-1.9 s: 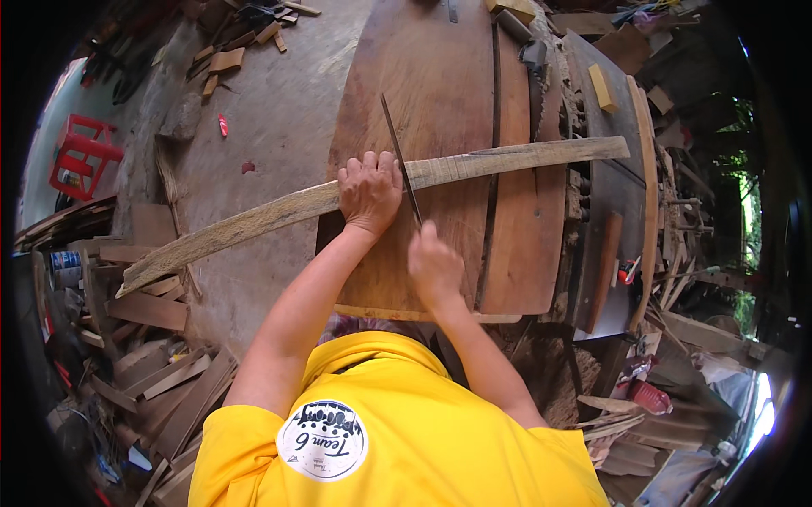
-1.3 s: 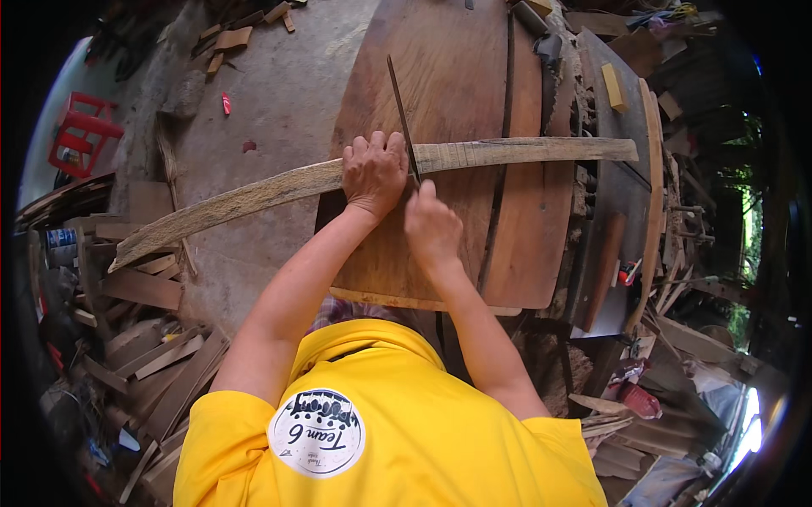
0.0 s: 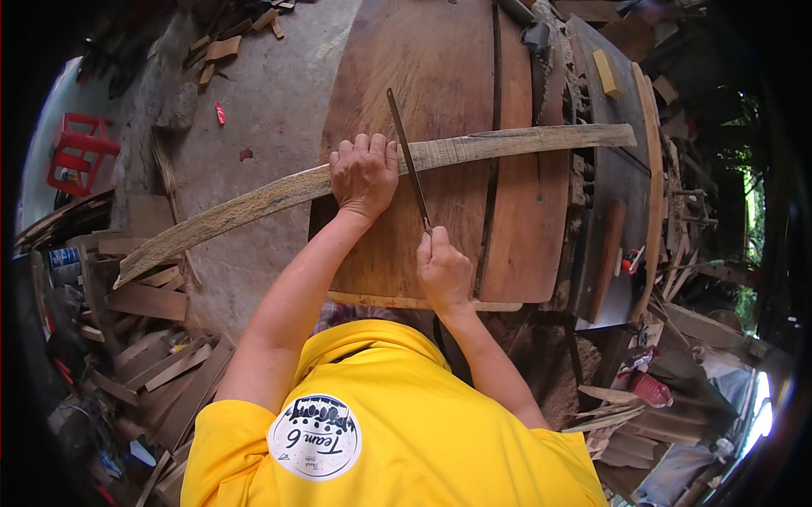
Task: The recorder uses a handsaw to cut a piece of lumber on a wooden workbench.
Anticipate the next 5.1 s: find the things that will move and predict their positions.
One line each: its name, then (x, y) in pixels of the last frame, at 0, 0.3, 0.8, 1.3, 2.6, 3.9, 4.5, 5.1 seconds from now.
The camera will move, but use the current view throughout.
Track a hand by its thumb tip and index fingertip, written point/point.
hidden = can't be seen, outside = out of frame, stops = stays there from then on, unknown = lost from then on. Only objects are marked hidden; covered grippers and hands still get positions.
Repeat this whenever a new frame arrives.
thin dark handsaw blade: (409, 160) (399, 163) (391, 116) (394, 141) (397, 142) (393, 142) (395, 115) (399, 170)
right hand: (426, 237)/(433, 243) (413, 233)/(420, 238) (406, 202)/(413, 208) (408, 220)/(416, 225) (409, 212)/(418, 216) (408, 219)/(418, 226) (407, 203)/(417, 202) (412, 238)/(421, 241)

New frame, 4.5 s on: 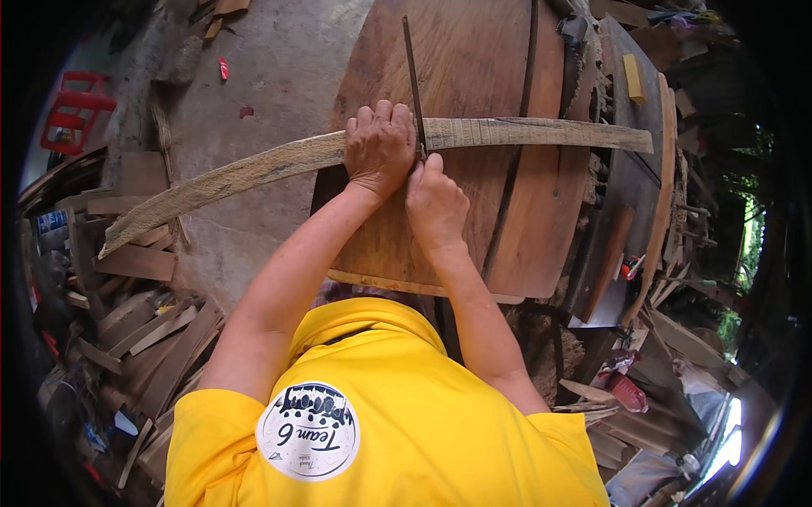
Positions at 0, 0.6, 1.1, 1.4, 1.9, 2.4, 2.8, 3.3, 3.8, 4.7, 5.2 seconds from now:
long pale wooden plank: (379, 141) (370, 144) (381, 141) (374, 139) (376, 140) (378, 152) (389, 153) (402, 150) stops
thin dark handsaw blade: (415, 87) (413, 146) (417, 91) (428, 189) (504, 174) (457, 138) (441, 144) (433, 108) (434, 141) (436, 121) (429, 101)
left hand: (409, 120)/(398, 123) (402, 122)/(391, 123) (409, 118)/(398, 121) (401, 114)/(390, 116) (421, 131)/(413, 113) (424, 151)/(415, 129) (430, 146)/(414, 134) (429, 145)/(410, 139) (426, 144)/(408, 138) (425, 132)/(411, 133) (423, 130)/(409, 133)
right hand: (418, 182)/(428, 182) (420, 219)/(428, 224) (421, 179)/(430, 186) (436, 267)/(444, 270) (485, 256)/(483, 260) (458, 222)/(462, 227) (448, 225)/(453, 232) (441, 196)/(449, 204) (444, 220)/(452, 227) (444, 198)/(452, 205) (441, 187)/(450, 192)

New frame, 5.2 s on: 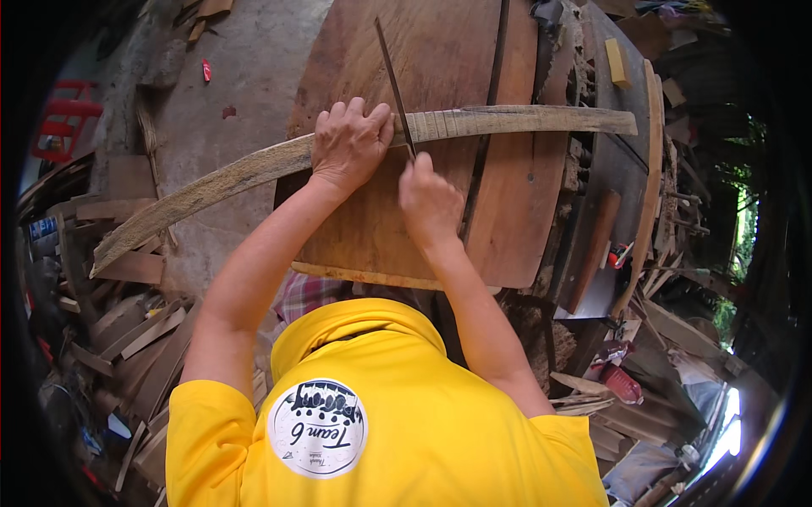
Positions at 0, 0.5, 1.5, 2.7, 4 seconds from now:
long pale wooden plank: (364, 138) (351, 141) stops
thin dark handsaw blade: (396, 89) (403, 141) (401, 90) (405, 126) (441, 180)
right hand: (410, 175)/(420, 180) (414, 213)/(423, 221) (413, 177)/(424, 185) (414, 194)/(425, 201) (448, 269)/(456, 274)

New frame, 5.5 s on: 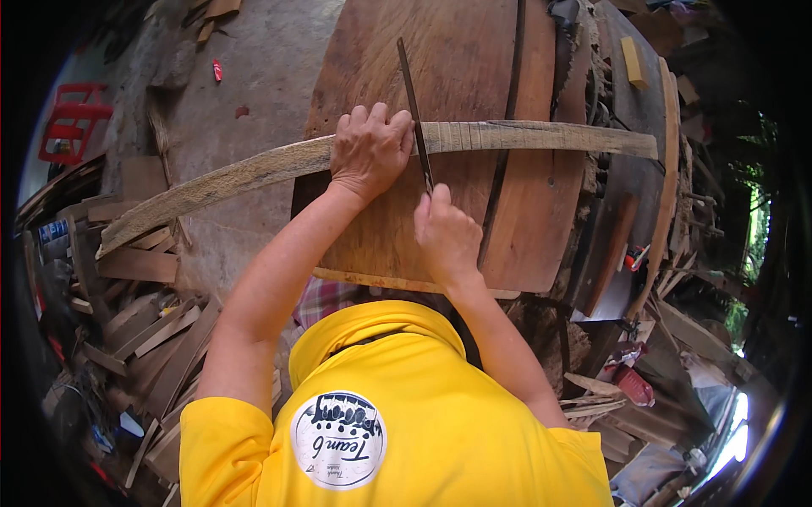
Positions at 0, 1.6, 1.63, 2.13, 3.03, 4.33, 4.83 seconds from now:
long pale wooden plank: (377, 143) (386, 133) (385, 134) (378, 136) (387, 131) (397, 136) (388, 133)
thin dark handsaw blade: (416, 117) (422, 84) (421, 91) (422, 128) (422, 85) (420, 130) (457, 176)
left hand: (409, 124)/(398, 126) (413, 107)/(400, 114) (413, 107)/(400, 114) (411, 109)/(398, 116) (419, 108)/(403, 114) (404, 110)/(393, 116) (401, 103)/(393, 106)
right hand: (423, 196)/(435, 203) (425, 181)/(436, 189) (425, 178)/(436, 186) (422, 210)/(434, 217) (425, 166)/(435, 172) (428, 206)/(433, 213) (452, 256)/(460, 263)

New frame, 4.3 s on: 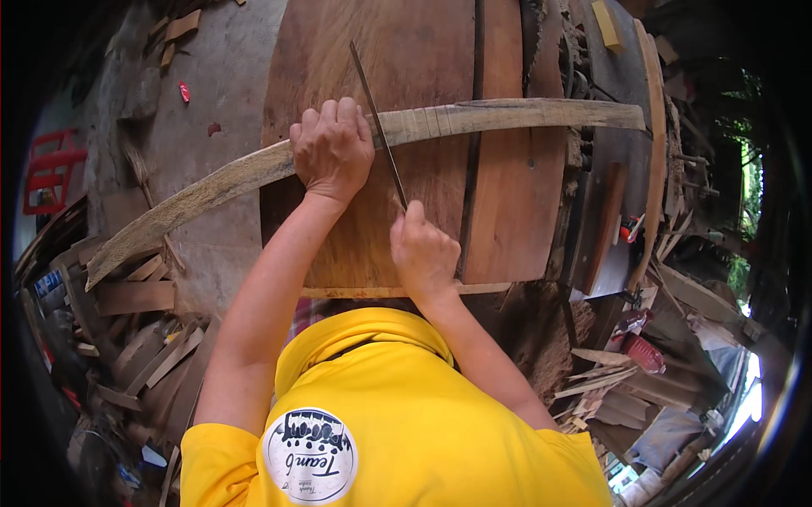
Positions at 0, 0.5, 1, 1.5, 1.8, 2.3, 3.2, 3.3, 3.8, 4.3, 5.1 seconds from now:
long pale wooden plank: (355, 137) (344, 136) (338, 135) (334, 137) (334, 135) (322, 142) (325, 140) (326, 139) (317, 143) stops
thin dark handsaw blade: (379, 125) (426, 169) (385, 132) (376, 101) (376, 81) (381, 112) (379, 85) (375, 77) (392, 124) (389, 111) (384, 92)
left hand: (358, 109)/(348, 117) (352, 102)/(346, 106) (371, 143)/(358, 109) (374, 141)/(357, 107) (379, 141)/(363, 105) (374, 141)/(358, 105) (379, 141)/(365, 105) (381, 141)/(366, 104) (376, 135)/(362, 109) (378, 136)/(363, 113) (381, 141)/(371, 116)
right hand: (400, 205)/(406, 212) (432, 254)/(442, 259) (404, 220)/(413, 226) (396, 185)/(405, 194) (393, 160)/(405, 171) (398, 195)/(410, 204) (398, 173)/(409, 183) (398, 157)/(408, 166) (410, 213)/(419, 219) (406, 198)/(416, 206) (399, 174)/(411, 182)

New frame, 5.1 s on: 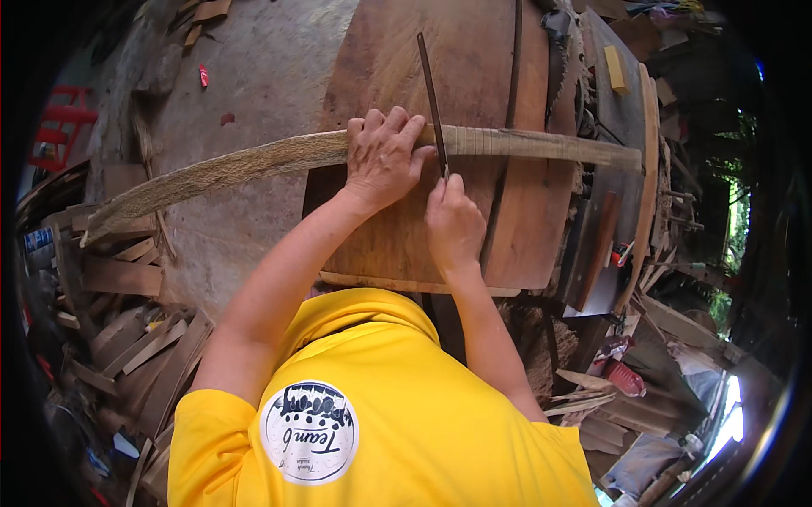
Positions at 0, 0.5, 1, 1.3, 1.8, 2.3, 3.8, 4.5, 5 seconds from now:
long pale wooden plank: (370, 143) (373, 140) (368, 142) (372, 141) (374, 141) (365, 133) (376, 164) (400, 164) (406, 164)
thin dark handsaw blade: (434, 105) (432, 91) (433, 132) (430, 112) (439, 160) (508, 162) (543, 157) (541, 150) (470, 137)
left hand: (427, 147)/(422, 124) (428, 142)/(421, 115) (425, 142)/(417, 115) (425, 143)/(417, 117) (424, 141)/(414, 116) (415, 146)/(405, 99) (446, 166)/(432, 143) (459, 158)/(443, 136) (456, 156)/(444, 140)
right hand: (437, 180)/(445, 189) (438, 167)/(444, 177) (436, 212)/(444, 219) (436, 189)/(443, 196) (449, 241)/(454, 249) (506, 247)/(503, 243) (533, 232)/(526, 223) (529, 225)/(528, 223) (482, 213)/(485, 216)

